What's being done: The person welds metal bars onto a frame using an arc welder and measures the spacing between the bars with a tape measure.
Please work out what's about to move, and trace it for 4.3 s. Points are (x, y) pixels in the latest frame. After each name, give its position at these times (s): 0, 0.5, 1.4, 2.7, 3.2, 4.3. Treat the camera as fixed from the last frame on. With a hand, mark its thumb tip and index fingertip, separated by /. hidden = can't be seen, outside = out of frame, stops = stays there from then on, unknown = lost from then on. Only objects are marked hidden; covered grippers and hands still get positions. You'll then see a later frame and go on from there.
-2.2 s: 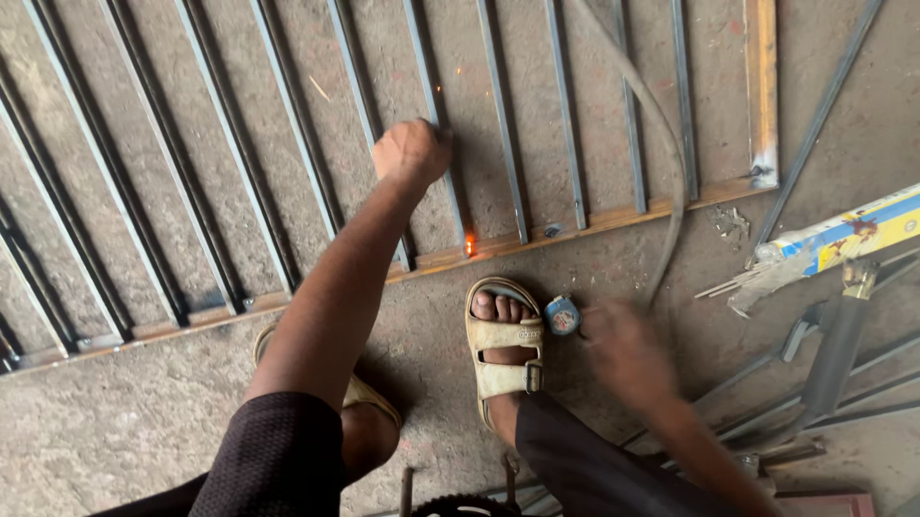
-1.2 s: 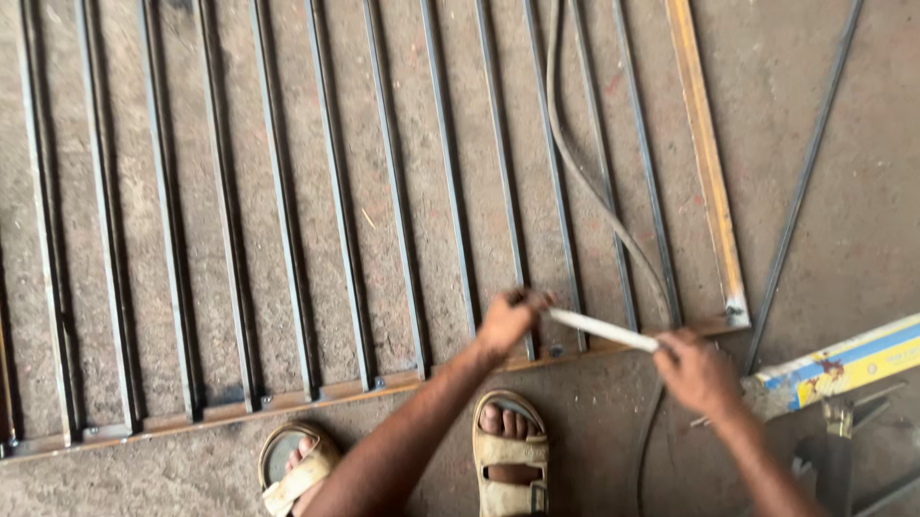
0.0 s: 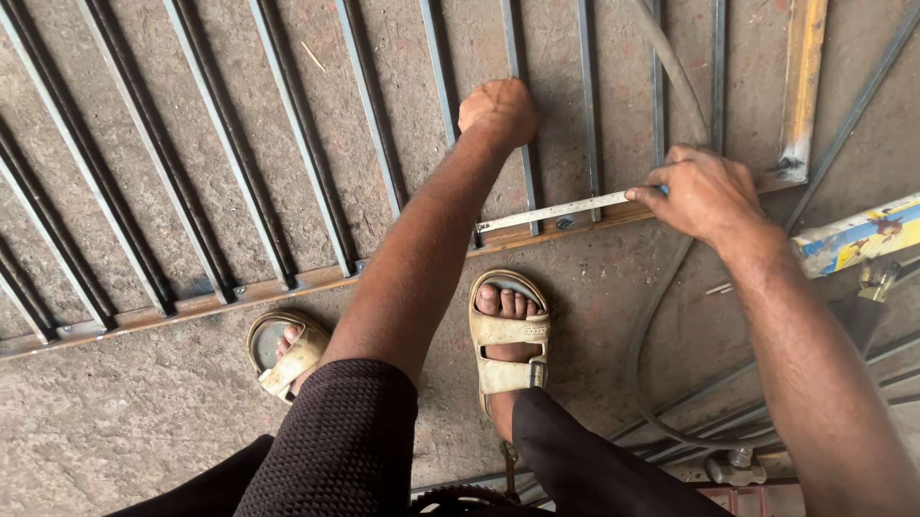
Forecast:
blue tape measure: (657, 191) (645, 196) (641, 198) stops
right hand: (632, 203)/(654, 183) (619, 208)/(639, 193) stops

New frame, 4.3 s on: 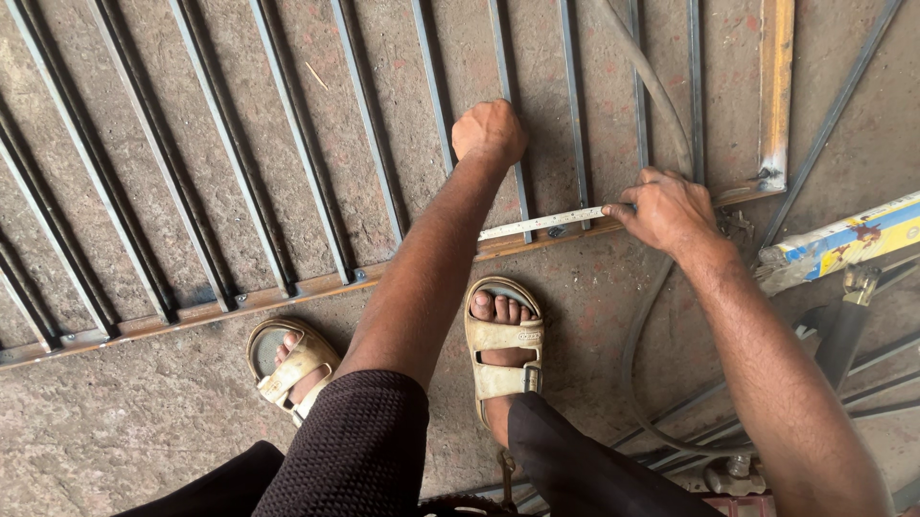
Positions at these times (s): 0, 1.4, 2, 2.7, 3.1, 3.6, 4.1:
blue tape measure: (630, 208) (616, 310) stops
welding electrode holder with rod: (844, 327) (849, 317) (881, 346) (704, 376) (687, 353) stops
square steel bar: (507, 86) outside (556, 43) (544, 69) (571, 2) outside outside
left hand: (510, 125)/(498, 132) (507, 118)/(488, 120) (502, 117)/(489, 111) (492, 120)/(476, 116) (498, 122)/(482, 115) (488, 128)/(479, 134) (494, 128)/(480, 122)
right hand: (608, 219)/(627, 203) (783, 309)/(849, 314) (839, 335)/(877, 346) (701, 360)/(689, 330) (676, 344)/(669, 321) (671, 337)/(660, 318) (670, 336)/(659, 318)

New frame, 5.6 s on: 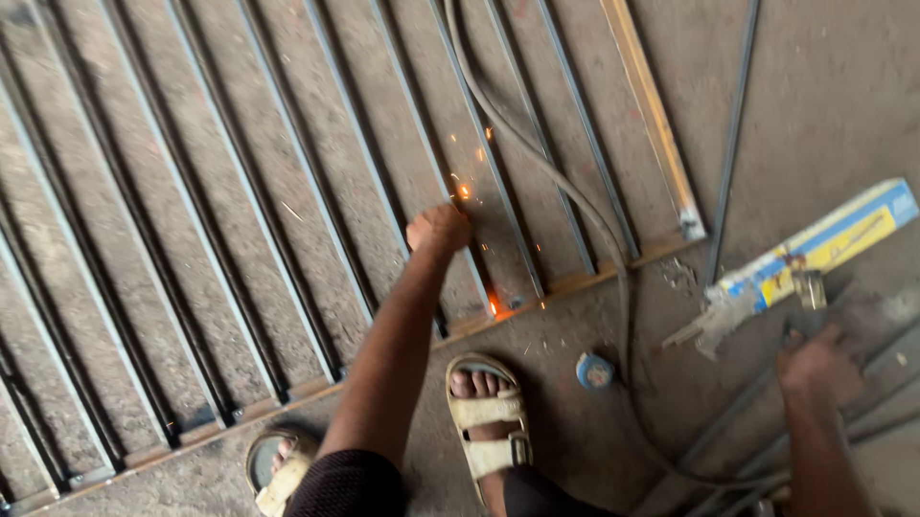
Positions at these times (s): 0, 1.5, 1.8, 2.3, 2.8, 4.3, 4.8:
blue tape measure: (595, 372) (659, 240) (640, 236) (585, 244) (600, 242) (584, 259) (580, 259)
welding electrode holder with rod: (815, 323) (807, 340) stops
square steel bar: (486, 141) (486, 141) (486, 141) (486, 141) (495, 189) stops
left hand: (465, 217)/(450, 218) (455, 215)/(442, 209) (551, 215)/(545, 231) (557, 204)/(553, 246) (508, 206)/(482, 217) (508, 205)/(493, 206) (503, 205)/(493, 209)
right hand: (789, 330)/(828, 336) (647, 245)/(699, 183) (655, 227)/(626, 219) (569, 251)/(566, 205) (591, 248)/(593, 238) (575, 263)/(580, 256) (573, 262)/(581, 256)

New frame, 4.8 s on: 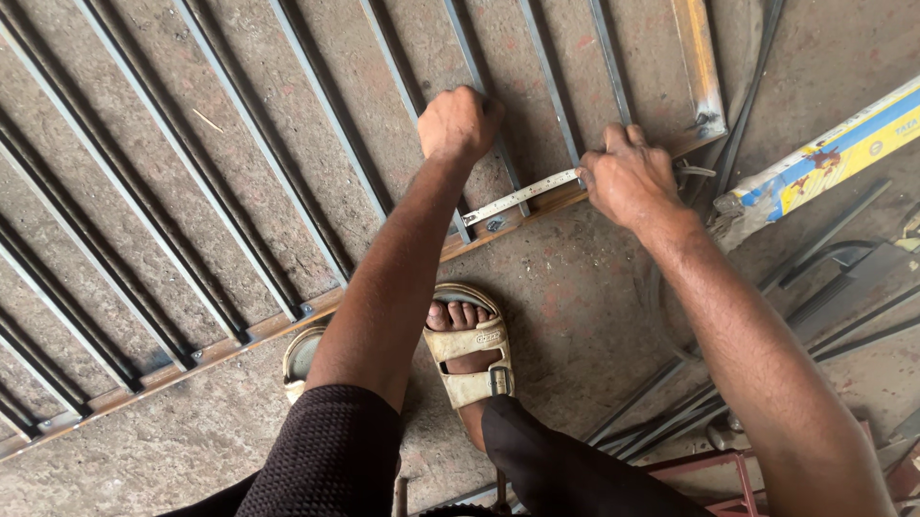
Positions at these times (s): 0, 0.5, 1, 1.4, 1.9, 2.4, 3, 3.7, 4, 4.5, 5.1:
square steel bar: (479, 83) (479, 83) (479, 81) (478, 81) (476, 80) (475, 75) (473, 68) outside outside (458, 27) (468, 67)

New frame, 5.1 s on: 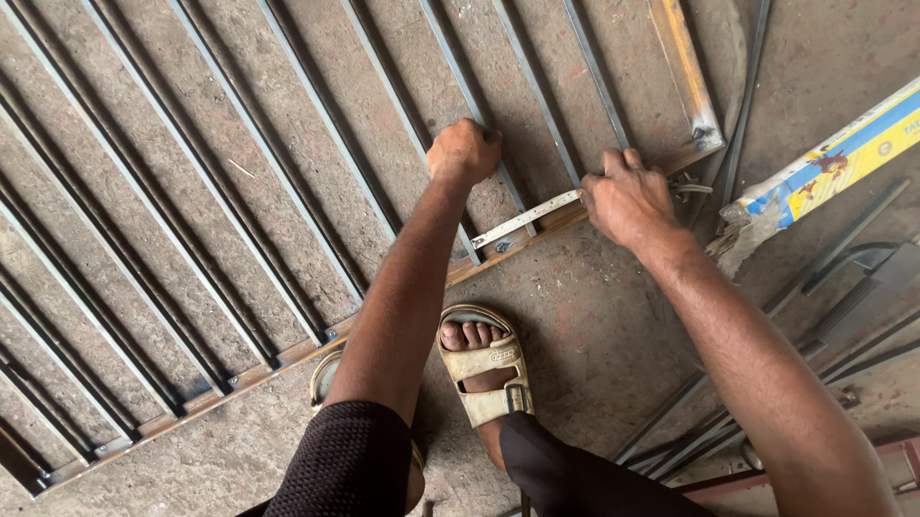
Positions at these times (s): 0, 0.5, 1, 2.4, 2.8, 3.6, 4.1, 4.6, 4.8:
blue tape measure: (588, 194) (587, 195) (585, 197) (610, 297) (571, 289) stops
welding electrode holder with rod: (877, 290) (877, 290) (877, 290) (877, 290) (877, 290) (877, 290) (877, 290) (835, 280) (848, 259)
square steel bar: (474, 105) (474, 108) (473, 111) (446, 22) outside outside outside (406, 68) (419, 92)
left hand: (497, 134)/(482, 139) (497, 135)/(485, 142) (496, 135)/(482, 146) (509, 138)/(489, 151) (515, 144)/(496, 153) (499, 146)/(479, 150) (475, 146)/(460, 161) (457, 143)/(440, 143) (452, 129)/(433, 134)
right hand: (587, 205)/(591, 187) (584, 206)/(590, 190) (584, 209)/(588, 192) (620, 278)/(629, 266) (740, 222)/(745, 218) (698, 229)/(737, 212) (732, 292)/(790, 295) (750, 274)/(862, 283) (784, 259)/(884, 264)

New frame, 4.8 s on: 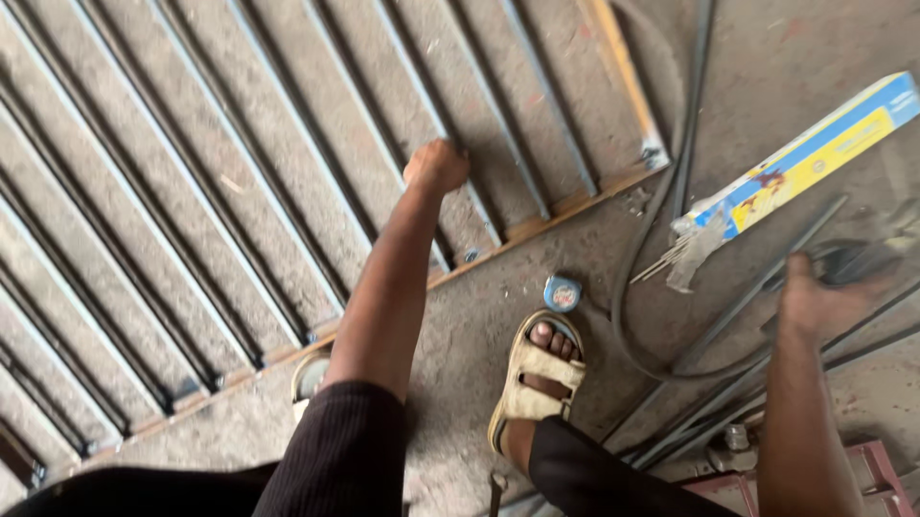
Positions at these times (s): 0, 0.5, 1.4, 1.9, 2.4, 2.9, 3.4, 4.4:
welding electrode holder with rod: (855, 264) (704, 320) (663, 310) (666, 300) (664, 294) (658, 296) (659, 291) (845, 270)
square steel bar: (436, 115) (441, 129) (413, 75) (435, 83) (435, 72) (429, 78) (432, 70) (435, 61)
left hand: (467, 148)/(449, 152) (461, 152)/(443, 155) (465, 155)/(447, 152) (462, 152)/(444, 152) (462, 166)/(452, 171) (468, 160)/(457, 167) (470, 164)/(460, 171) (466, 148)/(446, 151)
right hand: (799, 263)/(903, 266) (694, 367)/(719, 282) (648, 346)/(669, 277) (648, 336)/(670, 270) (649, 334)/(666, 271) (645, 334)/(659, 269) (649, 331)/(660, 263) (830, 263)/(882, 260)

